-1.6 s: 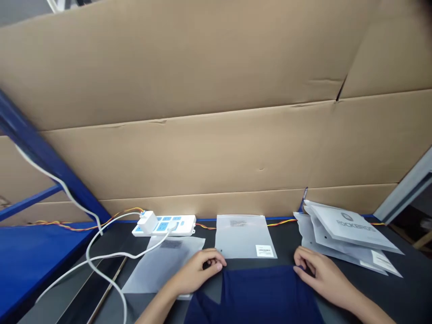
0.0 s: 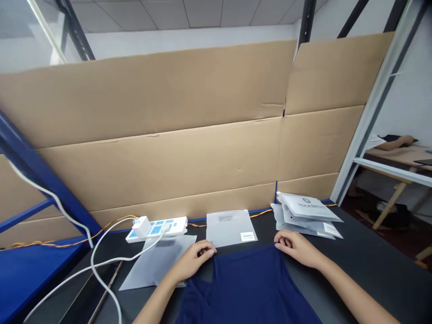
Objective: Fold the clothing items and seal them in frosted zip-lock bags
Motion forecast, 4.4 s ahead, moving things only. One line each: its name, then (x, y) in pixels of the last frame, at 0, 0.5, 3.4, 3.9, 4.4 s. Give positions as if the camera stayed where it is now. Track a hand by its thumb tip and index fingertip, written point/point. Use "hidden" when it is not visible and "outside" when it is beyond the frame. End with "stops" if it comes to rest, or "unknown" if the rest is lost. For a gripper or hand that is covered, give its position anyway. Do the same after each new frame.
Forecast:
navy blue garment: (246, 290) (245, 294) (263, 300) (275, 297) (286, 293)
left hand: (214, 251)/(216, 255) (215, 251)/(217, 257) outside/(261, 301) unknown

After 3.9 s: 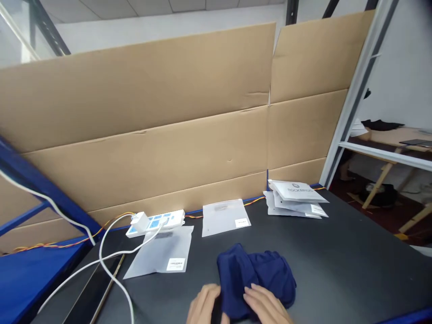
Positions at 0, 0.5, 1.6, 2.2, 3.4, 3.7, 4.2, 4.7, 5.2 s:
navy blue garment: (264, 272) (274, 268) (274, 233) (245, 232) (250, 256) (252, 263) (240, 289) hidden hidden
frosted zip-lock bag: (225, 217) (225, 217) (232, 273) (238, 280) (245, 293) (241, 289) (244, 287) (242, 279) (241, 275)

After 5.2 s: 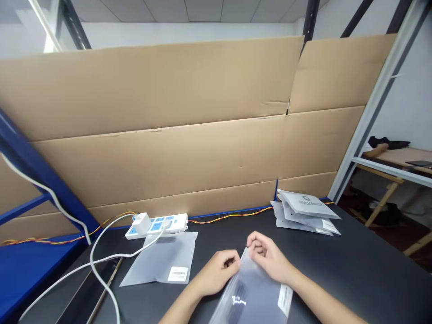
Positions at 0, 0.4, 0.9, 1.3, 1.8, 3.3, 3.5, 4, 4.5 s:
frosted zip-lock bag: (253, 293) (258, 269) (312, 209) (297, 203) (302, 202) stops
frosted zip-lock bag: (162, 259) (162, 259) (162, 259) (162, 259) (162, 259) (222, 287) (238, 299) (221, 274) (244, 290)
left hand: (242, 263)/(238, 274) (233, 249)/(228, 259) (234, 254)/(239, 268) (244, 270)/(244, 274) (236, 271)/(240, 253) (219, 247)/(217, 252) (243, 266)/(244, 273) (207, 229)/(204, 237) (231, 245)/(233, 254)
right hand: (249, 252)/(252, 249) (269, 244)/(268, 234) (322, 223)/(316, 206) (297, 218)/(292, 203) (255, 258)/(248, 240) (249, 260)/(248, 265) (245, 266)/(254, 279) (255, 270)/(259, 280) (247, 288)/(247, 279)

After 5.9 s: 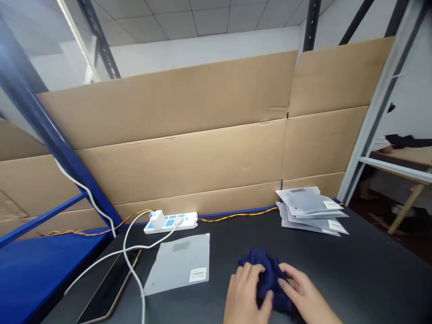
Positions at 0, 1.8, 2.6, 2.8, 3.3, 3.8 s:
navy blue garment: (265, 280) (269, 298) (256, 282) stops
left hand: (270, 296)/(264, 271) (234, 322)/(236, 289) (220, 233)/(221, 239) stops

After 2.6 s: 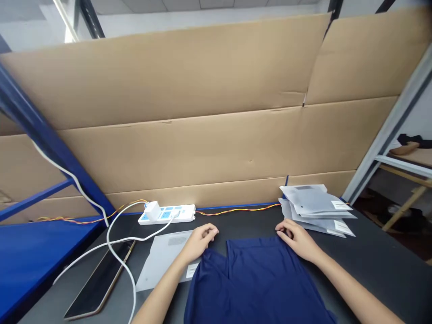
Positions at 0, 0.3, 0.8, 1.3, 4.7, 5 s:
navy blue garment: (255, 283) (256, 282) (256, 282) (256, 282) (263, 276) (280, 286)
left hand: (218, 231)/(219, 236) (217, 228)/(218, 236) (217, 229)/(218, 235) (217, 228)/(219, 236) (275, 319)/(286, 314) (202, 272)/(206, 255)
right hand: (278, 232)/(276, 233) (280, 231)/(279, 235) (281, 230)/(278, 234) (289, 220)/(280, 228) unknown

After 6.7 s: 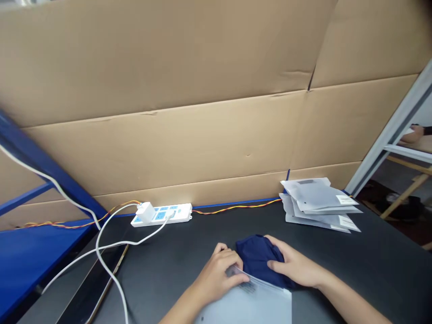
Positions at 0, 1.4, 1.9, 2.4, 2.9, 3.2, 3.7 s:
frosted zip-lock bag: (248, 304) (240, 303) (238, 308) (238, 308) (235, 305) (235, 300) (236, 298)
navy blue garment: (262, 261) (251, 278) (250, 286) (249, 286) (241, 305) hidden hidden
left hand: (250, 281)/(241, 274) (231, 247)/(231, 254) (231, 253)/(227, 267) (240, 276)/(224, 279) (238, 267)/(225, 274) (235, 261)/(222, 270) (234, 258)/(222, 268)
right hand: (273, 267)/(259, 239) (262, 304)/(244, 268) (267, 311)/(251, 285) (254, 282)/(256, 280) (255, 289)/(255, 299) (261, 297)/(251, 275) (253, 271)/(254, 277)

